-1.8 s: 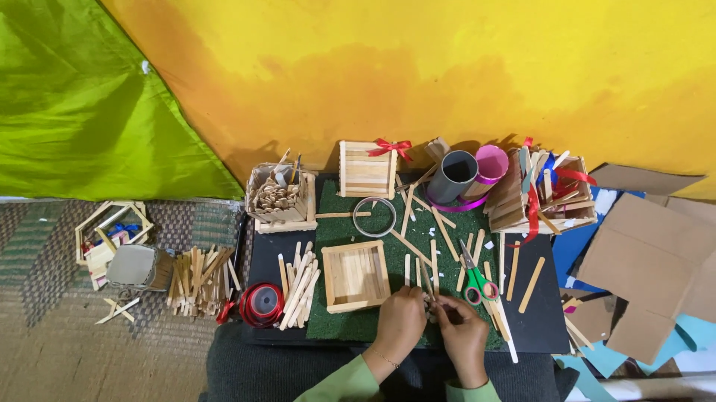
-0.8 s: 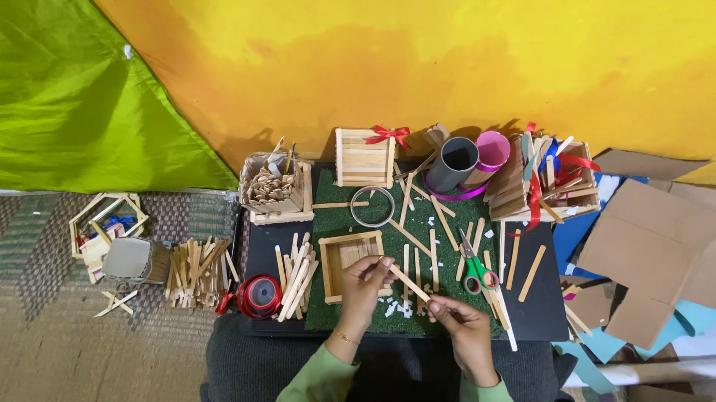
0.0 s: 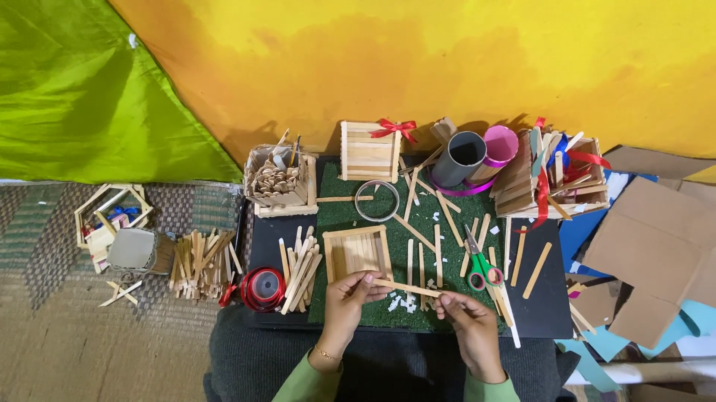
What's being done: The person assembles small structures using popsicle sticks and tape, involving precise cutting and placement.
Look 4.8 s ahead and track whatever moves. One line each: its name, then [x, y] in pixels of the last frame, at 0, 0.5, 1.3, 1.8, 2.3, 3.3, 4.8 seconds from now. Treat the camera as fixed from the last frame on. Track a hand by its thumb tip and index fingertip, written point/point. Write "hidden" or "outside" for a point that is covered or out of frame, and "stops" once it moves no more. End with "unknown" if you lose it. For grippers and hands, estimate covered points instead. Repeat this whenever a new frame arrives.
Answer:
wooden popsicle stick: [407, 288] [408, 303] [423, 294] [424, 307] [439, 306] [427, 301] [427, 301]
roll of white tape: [377, 201] [377, 201] [377, 201] [377, 201] [388, 196] [390, 215] [384, 323]
left hand: [372, 278]/[381, 273] [378, 309]/[382, 299] [376, 308]/[379, 302] [373, 292]/[374, 288] [376, 219]/[388, 212] [390, 244]/[388, 230] [406, 354]/[407, 341]
right hand: [449, 301]/[441, 293] [443, 306]/[443, 301] [465, 289]/[456, 276] [468, 300]/[457, 304] [474, 308]/[470, 291] [465, 308]/[445, 289] [409, 345]/[413, 344]

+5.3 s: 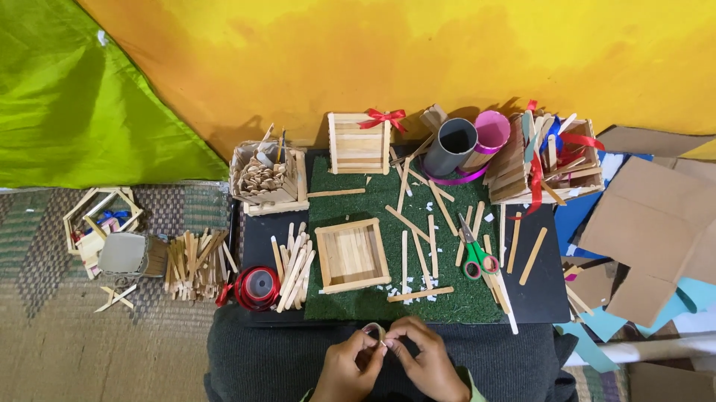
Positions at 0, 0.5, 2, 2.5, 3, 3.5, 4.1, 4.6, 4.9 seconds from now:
roll of white tape: [373, 338] [373, 345] [365, 336] [363, 336] [362, 334] [337, 316] [351, 309] [329, 302] [337, 306]
green-handled scissors: [474, 252] [474, 252] [396, 360] [397, 360] [401, 361] [408, 350] [398, 360] [453, 299] [458, 299]
left hand: [381, 354]/[376, 355] [379, 348]/[380, 347] [372, 335]/[373, 333] [370, 334]/[371, 331] [369, 335]/[374, 330] [343, 317]/[335, 302] [369, 341]/[352, 283] [353, 325]/[322, 279] [361, 333]/[331, 283]
right hand: [388, 344]/[389, 340] [451, 299]/[457, 290] [396, 386]/[389, 352] [398, 386]/[391, 356] [408, 382]/[396, 357] [409, 383]/[404, 332] [412, 387]/[398, 345] [449, 305]/[458, 281] [446, 307]/[459, 283]

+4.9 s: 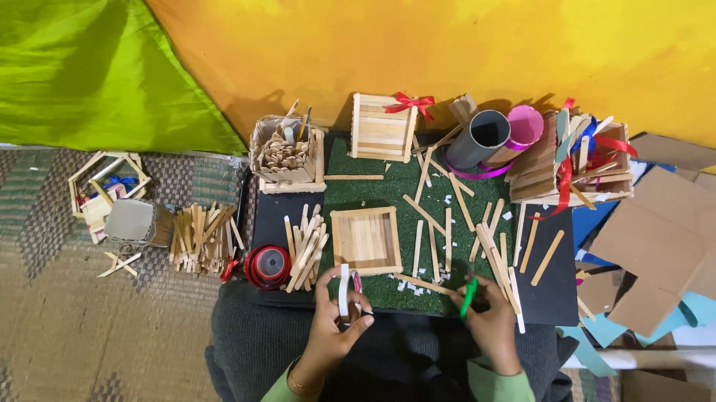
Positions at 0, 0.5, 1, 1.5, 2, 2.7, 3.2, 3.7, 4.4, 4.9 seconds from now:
wooden popsicle stick: [426, 285] [380, 318] [393, 362] [397, 359] [393, 336] [397, 335] [383, 357] [382, 341] [370, 249] [367, 248]
roll of white tape: [349, 293] [350, 295] [378, 316] [377, 319] [368, 314] [375, 314] [374, 317] [354, 320] [330, 309] [347, 311]
green-handled scissors: [469, 294] [426, 323] [444, 316] [445, 326] [441, 320] [434, 323] [429, 318] [436, 312] [419, 286] [423, 274]
left hand: [370, 321]/[343, 268] [381, 319]/[319, 273] [399, 351]/[356, 275] [407, 349]/[357, 275] [400, 336]/[361, 274] [400, 337]/[378, 285] [399, 342]/[380, 291] [377, 342]/[362, 294] [331, 306]/[329, 282] [349, 316]/[353, 306]
right hand: [453, 301]/[469, 278] [402, 344]/[408, 322] [416, 326]/[429, 301] [417, 333]/[435, 311] [417, 327]/[423, 298] [413, 326]/[423, 309] [409, 321]/[426, 298] [411, 327]/[418, 310] [404, 287]/[411, 270] [417, 278]/[431, 264]

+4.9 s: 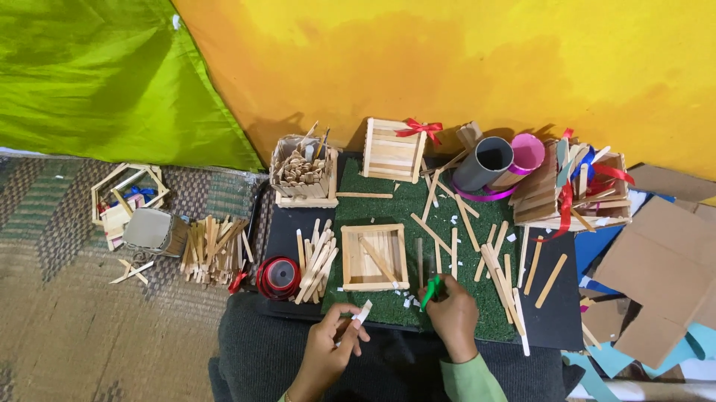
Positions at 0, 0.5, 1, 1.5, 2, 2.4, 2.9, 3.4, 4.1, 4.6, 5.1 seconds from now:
wooden popsicle stick: [421, 268] [420, 318] [422, 309] [427, 303] stops
roll of white tape: [356, 320] [354, 323] [377, 316] [382, 331] [377, 332] [375, 332] [379, 337] [379, 337] [378, 337] [355, 301] [383, 322]
green-handled scissors: [430, 290] [457, 320] [439, 312] [430, 321] [441, 331] [407, 368] [406, 366] [406, 366] [414, 369] [421, 355] [416, 358]
left hand: [358, 325]/[362, 316] [360, 327]/[360, 304] [374, 343]/[379, 321] [391, 346]/[386, 330] [381, 336]/[386, 318] [381, 330]/[381, 329] [387, 336]/[387, 337] [388, 335]/[390, 332] [385, 336]/[390, 339] [375, 323]/[369, 296] [387, 337]/[393, 317]
right hand: [424, 294]/[438, 280] [449, 332]/[446, 315] [414, 321]/[422, 296] [405, 334]/[410, 308] [417, 345]/[421, 335] [395, 398]/[396, 353] [394, 395]/[394, 359] [395, 390]/[389, 360] [419, 395]/[390, 367] [421, 379]/[421, 332] [418, 377]/[417, 331]

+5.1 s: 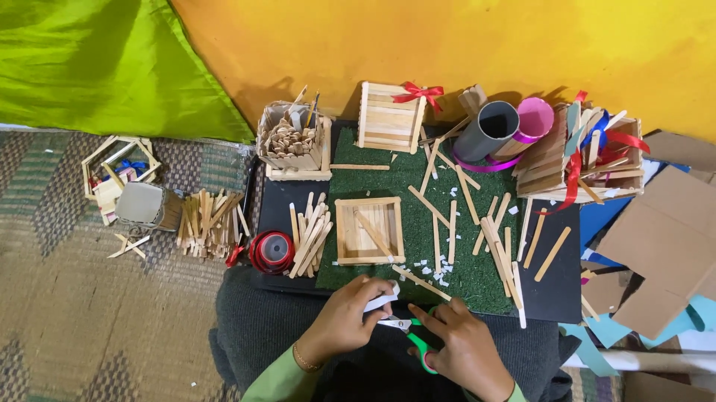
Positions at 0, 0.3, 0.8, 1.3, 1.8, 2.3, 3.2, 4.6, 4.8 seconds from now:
wooden popsicle stick: [423, 284] [423, 284] [423, 284] [423, 284] [425, 286] [411, 294] [373, 312] [383, 328] [383, 329]
roll of white tape: [378, 300] [377, 298] [371, 297] [374, 302] [346, 290] [355, 297] [353, 303] [360, 312] [360, 312]
green-handled scissors: [413, 334] [413, 337] [436, 320] [426, 325] [458, 307] [477, 317] [451, 327] [454, 332] [455, 332]
left hand: [383, 315]/[389, 296] [385, 314]/[377, 292] [383, 312]/[375, 285] [393, 318]/[380, 291] [369, 303]/[345, 272] [384, 310]/[354, 275] [384, 316]/[343, 288] [392, 331]/[357, 312] [393, 331]/[357, 312]
right hand: [414, 352]/[414, 308] [410, 367]/[413, 318] [411, 326]/[420, 296] [405, 329]/[413, 313] [445, 308]/[461, 280] [445, 320]/[466, 291] [416, 329]/[434, 315] [421, 331]/[438, 318] [422, 329]/[439, 317]

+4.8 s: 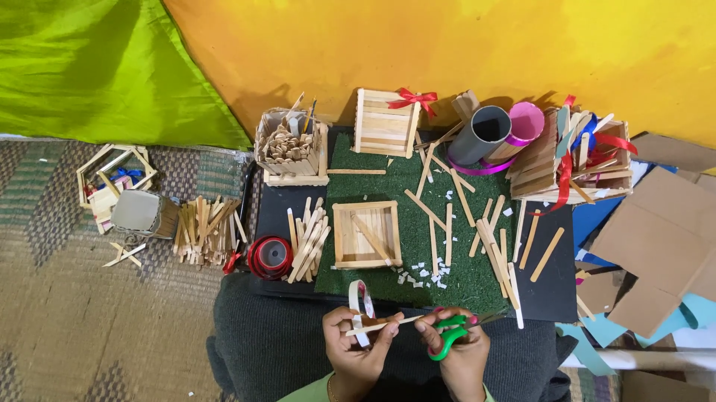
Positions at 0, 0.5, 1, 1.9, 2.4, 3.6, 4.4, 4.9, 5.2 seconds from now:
wooden popsicle stick: [384, 325] [383, 326] [376, 319] [374, 307] [392, 317] [435, 301] [443, 293] stops
roll of white tape: [360, 313] [362, 312] [364, 309] [352, 304] [363, 305] [374, 303] [379, 322] [364, 306] [364, 308]
green-handled scissors: [454, 332] [455, 329] [447, 321] [450, 310] [430, 323] [475, 296] [436, 319] [441, 326] [465, 312]
left hand: [393, 331]/[358, 312] [392, 329]/[358, 311] [387, 323]/[352, 297] [377, 308]/[348, 288] [394, 320]/[363, 284] [381, 308]/[383, 292] [398, 339]/[397, 313] [387, 325]/[380, 308] [375, 322]/[373, 313]
right hand: [422, 329]/[439, 317] [424, 325]/[441, 315] [417, 319]/[434, 307] [416, 322]/[426, 309] [404, 340]/[409, 325] [455, 292]/[471, 284] [411, 324]/[423, 311] [408, 326]/[424, 317] [434, 315]/[446, 292]

